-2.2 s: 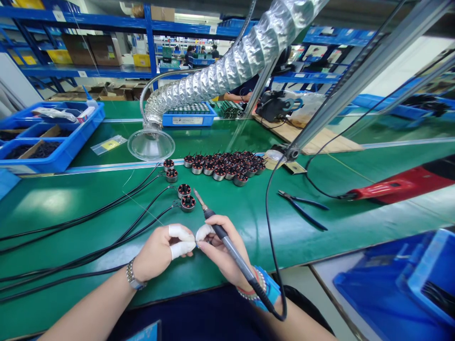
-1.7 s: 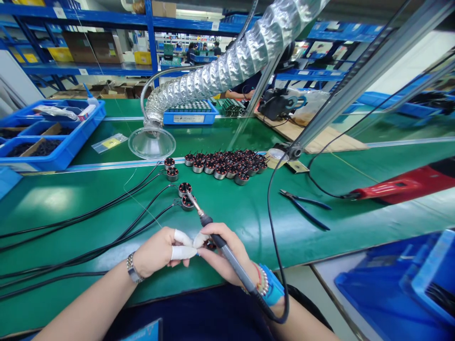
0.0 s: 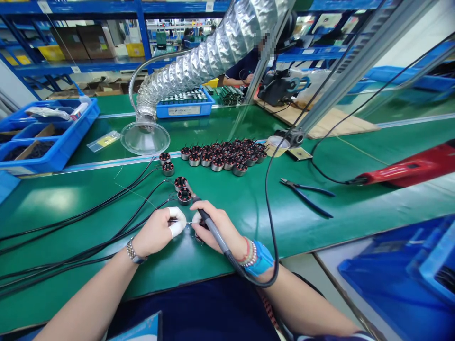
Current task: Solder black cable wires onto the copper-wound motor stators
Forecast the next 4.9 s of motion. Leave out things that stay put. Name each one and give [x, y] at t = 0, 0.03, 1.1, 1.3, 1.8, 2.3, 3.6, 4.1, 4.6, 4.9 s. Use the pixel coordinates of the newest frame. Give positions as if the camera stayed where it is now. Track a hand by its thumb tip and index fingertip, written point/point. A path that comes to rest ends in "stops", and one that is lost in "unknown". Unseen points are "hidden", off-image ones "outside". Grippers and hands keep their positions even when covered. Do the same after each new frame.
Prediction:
soldering iron: [213, 230] [213, 230] [260, 225] [259, 225] [255, 223] [255, 223] [222, 233] [202, 240] [216, 230] [215, 228]
black cable: [82, 263] [82, 263] [91, 261] [91, 261] [91, 261] [91, 260] [89, 261] [84, 270] stops
right hand: [196, 225]/[190, 211] [196, 225]/[190, 210] [228, 224]/[220, 224] [228, 224]/[219, 224] [225, 224]/[216, 223] [225, 223]/[217, 223] [202, 226]/[200, 218] [192, 232]/[180, 229] [197, 223]/[195, 209] [199, 225]/[193, 213]

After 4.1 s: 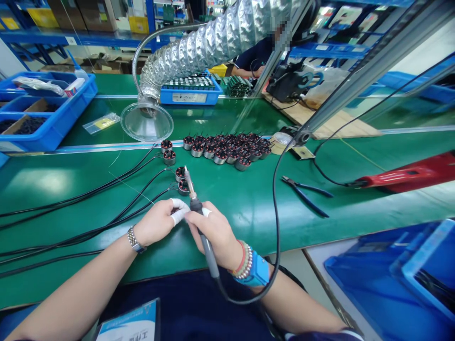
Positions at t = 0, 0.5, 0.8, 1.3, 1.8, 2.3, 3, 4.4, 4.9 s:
soldering iron: [203, 230] [218, 221] [217, 220] [212, 230] [212, 230] [216, 226] [217, 228] [268, 233] [268, 233]
black cable: [78, 255] [75, 256] [75, 255] [74, 256] [61, 261] [63, 265] [66, 260] [88, 251] [88, 251]
thin solder wire: [132, 187] [131, 187] [131, 187] [134, 187] [130, 192] [127, 196] [127, 194] [137, 189] [136, 189]
left hand: [186, 214]/[188, 219] [189, 213]/[188, 220] [190, 213]/[191, 217] [191, 215]/[186, 222] [190, 220]/[181, 227] [192, 218]/[184, 225] [194, 215]/[189, 220] stops
right hand: [193, 222]/[180, 218] [198, 214]/[197, 199] [199, 215]/[195, 203] [197, 221]/[191, 210] [194, 220]/[187, 213] [192, 218]/[193, 208] [199, 218]/[198, 203] [234, 225]/[225, 225] [234, 225]/[226, 225]

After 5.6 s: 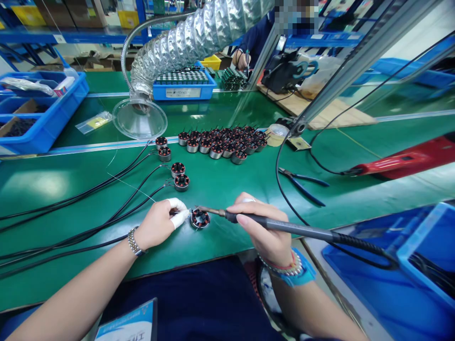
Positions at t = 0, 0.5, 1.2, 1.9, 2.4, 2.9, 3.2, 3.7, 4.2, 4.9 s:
soldering iron: [269, 224] [256, 225] [214, 225] [209, 232] [215, 225] [221, 228] [219, 239] [219, 223] [262, 240] [272, 244]
black cable: [85, 249] [85, 249] [81, 250] [78, 256] [76, 255] [76, 258] [75, 259] [75, 258] [79, 259] [82, 259]
left hand: [189, 213]/[186, 218] [189, 212]/[186, 217] [189, 216]/[188, 219] [189, 213]/[181, 222] [188, 215]/[180, 226] [191, 217]/[184, 226] stops
right hand: [238, 216]/[228, 213] [231, 213]/[228, 202] [198, 215]/[191, 204] [194, 220]/[189, 208] [195, 216]/[191, 206] [198, 221]/[197, 211] [203, 228]/[196, 223] [198, 218]/[195, 197] [231, 226]/[220, 214] [233, 233]/[222, 231]

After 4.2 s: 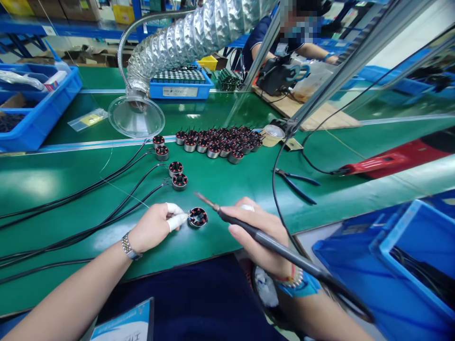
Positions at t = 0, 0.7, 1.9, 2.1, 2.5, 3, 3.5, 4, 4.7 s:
soldering iron: [262, 238] [271, 241] [278, 255] [278, 255] [283, 255] [306, 180] [294, 155] [214, 230] [219, 233]
black cable: [75, 261] [78, 262] [79, 262] [80, 261] [78, 262] [85, 261] [146, 244] [70, 275] [47, 296]
thin solder wire: [126, 192] [128, 193] [129, 192] [130, 192] [129, 191] [129, 191] [125, 172] [130, 189] [129, 197]
left hand: [189, 216]/[182, 227] [189, 219]/[183, 228] [190, 218]/[184, 226] [189, 218]/[185, 226] [189, 218]/[185, 226] [189, 216]/[182, 230] [163, 191]/[163, 188] [181, 218]/[179, 219] [182, 229]/[177, 234]
right hand: [231, 225]/[220, 213] [233, 231]/[222, 229] [240, 239]/[227, 236] [241, 239]/[227, 235] [246, 236]/[231, 233] [282, 166]/[277, 162] [280, 143]/[277, 143] [201, 227]/[197, 221] [205, 232]/[202, 227]

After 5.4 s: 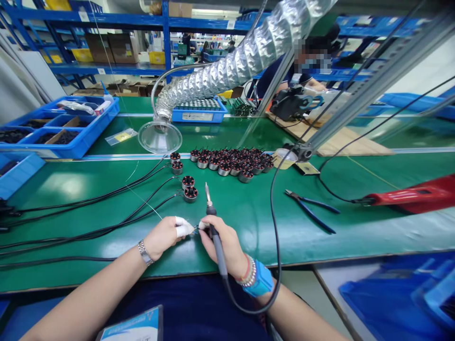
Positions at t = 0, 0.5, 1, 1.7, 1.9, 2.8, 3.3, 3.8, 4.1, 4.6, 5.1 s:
soldering iron: [216, 239] [221, 236] [220, 237] [218, 239] [221, 238] [223, 230] [217, 233] [221, 229] stops
black cable: [85, 259] [89, 257] [89, 257] [89, 257] [82, 259] [82, 261] [78, 261] [77, 261] [73, 261] [74, 262] [89, 256]
left hand: [198, 229]/[190, 236] [195, 231]/[192, 234] [194, 231]/[192, 235] [195, 232]/[194, 236] [196, 232]/[195, 237] [192, 231]/[194, 234] [193, 232]/[197, 236] [194, 235]/[198, 238] [194, 235]/[199, 239] [194, 232]/[197, 238] [195, 232]/[200, 235]
right hand: [204, 231]/[200, 223] [204, 230]/[202, 225] [205, 232]/[202, 227] [205, 232]/[201, 228] [205, 231]/[202, 225] [207, 224]/[204, 215] [202, 226]/[198, 228] [201, 228]/[199, 221] [199, 229]/[198, 223] [200, 228]/[198, 220] [202, 228]/[200, 218]

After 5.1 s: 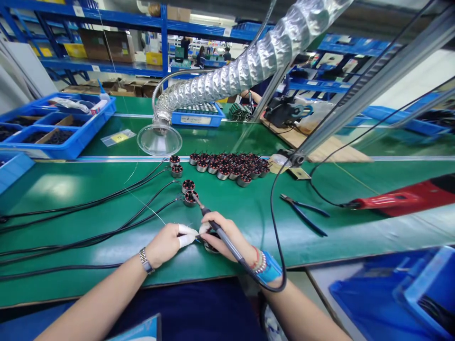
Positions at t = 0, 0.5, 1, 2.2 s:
soldering iron: [224, 237] [219, 245] [222, 257] [220, 256]
left hand: [198, 238]/[202, 241] [200, 238]/[201, 244] [203, 241]/[192, 249] [204, 242]/[194, 250]
right hand: [205, 234]/[202, 224] [207, 238]/[202, 229] [212, 245]/[207, 243] [209, 243]/[205, 240]

